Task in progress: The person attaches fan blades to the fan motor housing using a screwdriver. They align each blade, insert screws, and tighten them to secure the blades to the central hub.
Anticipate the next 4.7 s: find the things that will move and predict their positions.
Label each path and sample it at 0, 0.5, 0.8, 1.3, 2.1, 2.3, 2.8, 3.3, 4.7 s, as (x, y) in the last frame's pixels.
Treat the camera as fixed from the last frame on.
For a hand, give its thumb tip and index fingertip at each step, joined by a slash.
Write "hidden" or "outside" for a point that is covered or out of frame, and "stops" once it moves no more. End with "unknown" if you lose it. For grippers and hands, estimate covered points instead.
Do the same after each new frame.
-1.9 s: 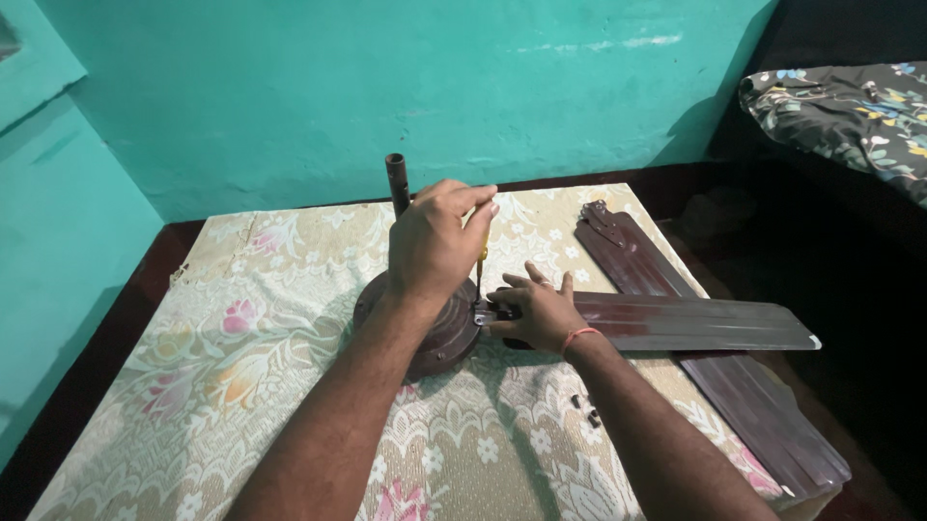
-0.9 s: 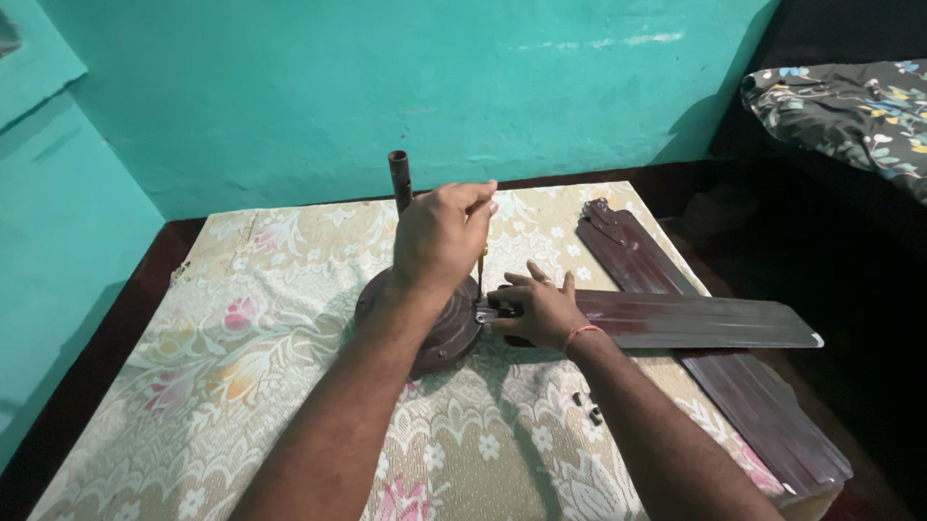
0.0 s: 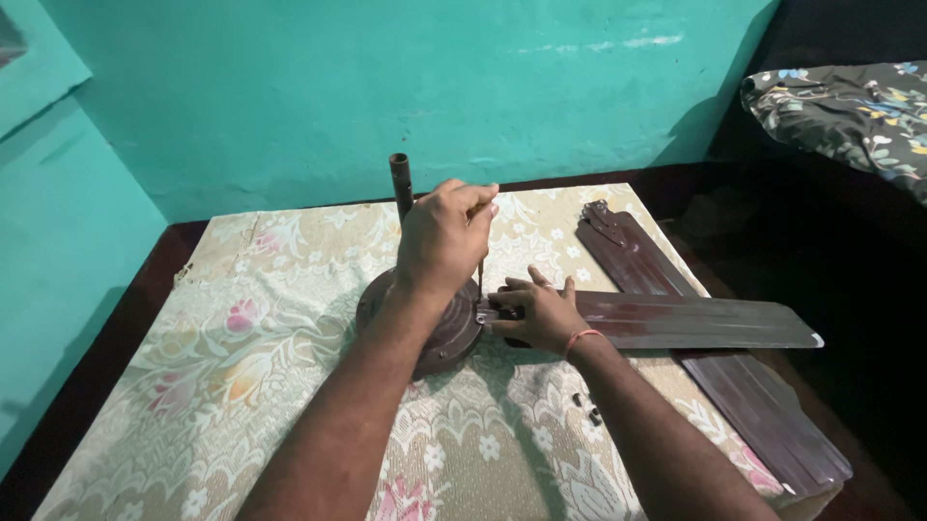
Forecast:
yellow-handled screwdriver: (482, 252) (483, 251) (481, 252) (485, 249) (488, 249) (485, 248) (381, 235) (369, 244) (372, 249)
small dark screw: hidden hidden hidden (590, 395) (591, 398) (593, 398) (529, 331) (478, 310) hidden
left hand: (491, 206)/(493, 193) (496, 204)/(492, 184) (487, 201)/(489, 181) (503, 208)/(500, 185) (505, 206)/(503, 180) (495, 208)/(494, 184) (391, 226)/(392, 196) (377, 236)/(376, 211) (378, 236)/(378, 210)
right hand: (487, 333)/(494, 302) (486, 333)/(493, 302) (486, 335)/(494, 303) (560, 322)/(556, 309) (596, 398)/(591, 389) (596, 404)/(600, 396) (535, 341)/(528, 331) (485, 315)/(483, 306) (539, 298)/(554, 290)

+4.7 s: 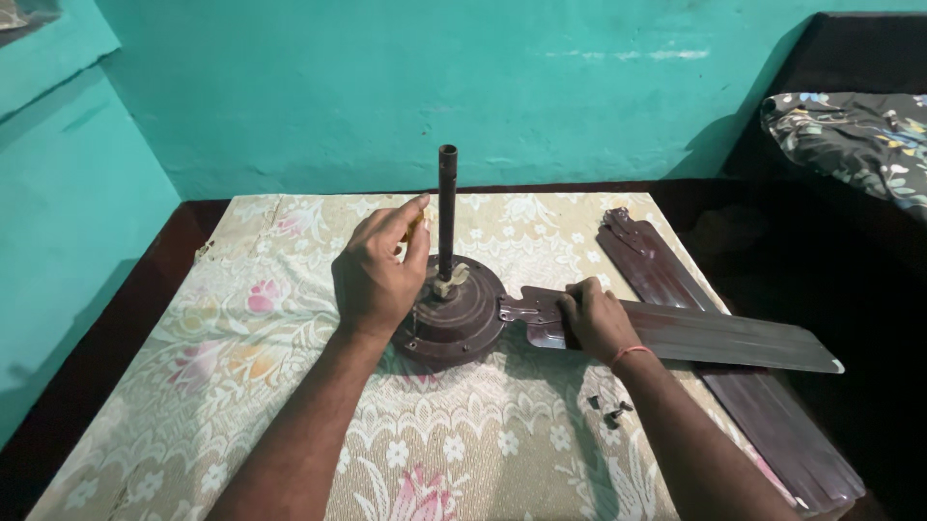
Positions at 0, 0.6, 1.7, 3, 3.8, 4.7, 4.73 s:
dark brown fan blade: (669, 331) (675, 348) (677, 355) (681, 358) (674, 356) stops
left hand: (419, 224)/(421, 198) (414, 222)/(414, 195) (415, 222)/(415, 195) (420, 218)/(418, 191) (433, 223)/(432, 195) (501, 306)/(502, 301) (501, 306)/(501, 299)
right hand: (561, 298)/(576, 292) (564, 306)/(577, 301) (509, 317)/(510, 310) (523, 311)/(510, 311) (511, 315)/(496, 313) (502, 319)/(503, 313) (502, 318)/(504, 311)

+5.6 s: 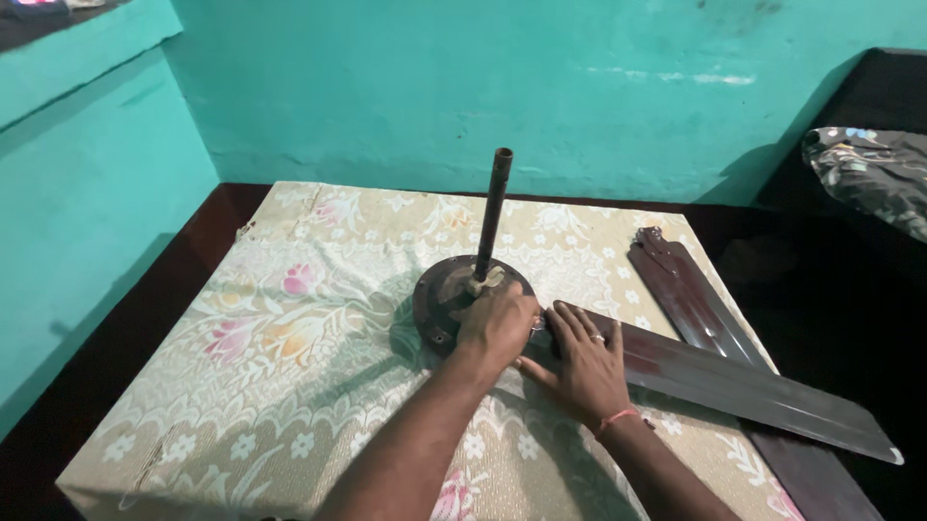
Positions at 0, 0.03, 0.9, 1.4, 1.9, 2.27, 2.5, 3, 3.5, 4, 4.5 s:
dark brown fan blade: (710, 381) (709, 380) (696, 346) (699, 346) (707, 363) stops
right hand: (513, 366)/(548, 307) (512, 364)/(550, 306) (582, 363)/(593, 306) (622, 348)/(622, 342) (596, 353)/(587, 354) (595, 360)/(574, 360) (562, 347)/(558, 353) (545, 329)/(544, 323) stops

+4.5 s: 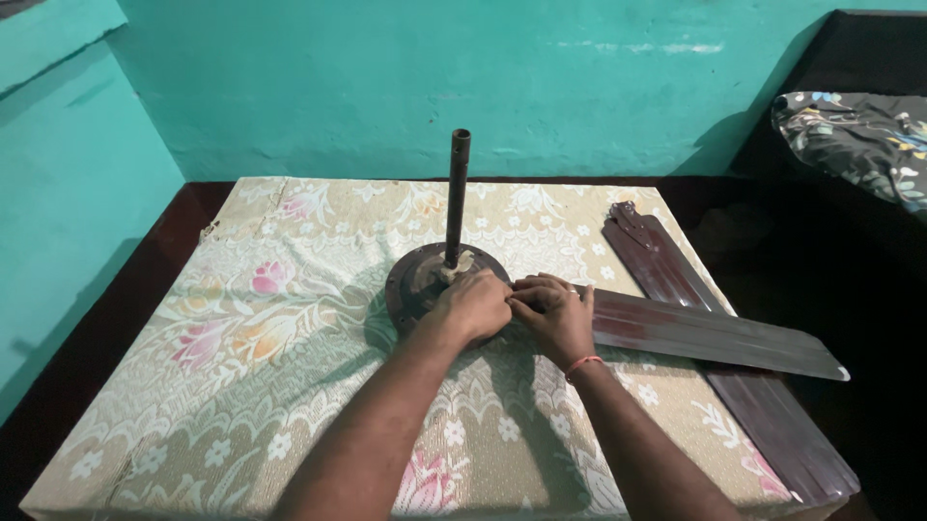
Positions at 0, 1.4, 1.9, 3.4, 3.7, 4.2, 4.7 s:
left hand: (495, 304)/(507, 304) (527, 201)/(506, 168) (537, 206)/(509, 183) (561, 209)/(551, 168) (559, 213)/(554, 172) (554, 220)/(559, 175) (561, 222)/(566, 178)
right hand: (509, 304)/(510, 303) (507, 307)/(509, 305) (507, 307)/(510, 306) (513, 313)/(512, 301) (512, 313)/(511, 300) (510, 360)/(524, 281) (558, 320)/(526, 282)

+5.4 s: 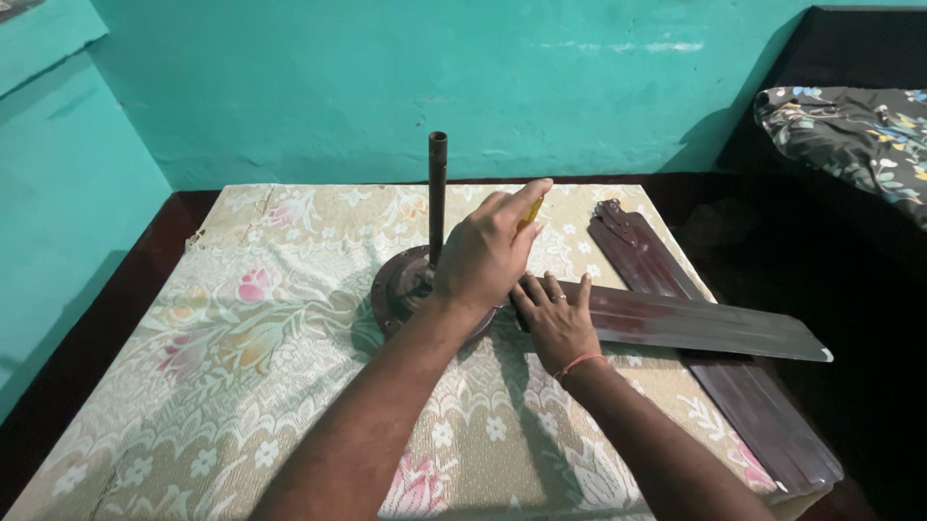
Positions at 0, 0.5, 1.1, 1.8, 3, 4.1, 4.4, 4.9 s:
right hand: (542, 317)/(513, 277) (541, 317)/(514, 275) (536, 321)/(513, 275) (503, 323)/(518, 277) stops

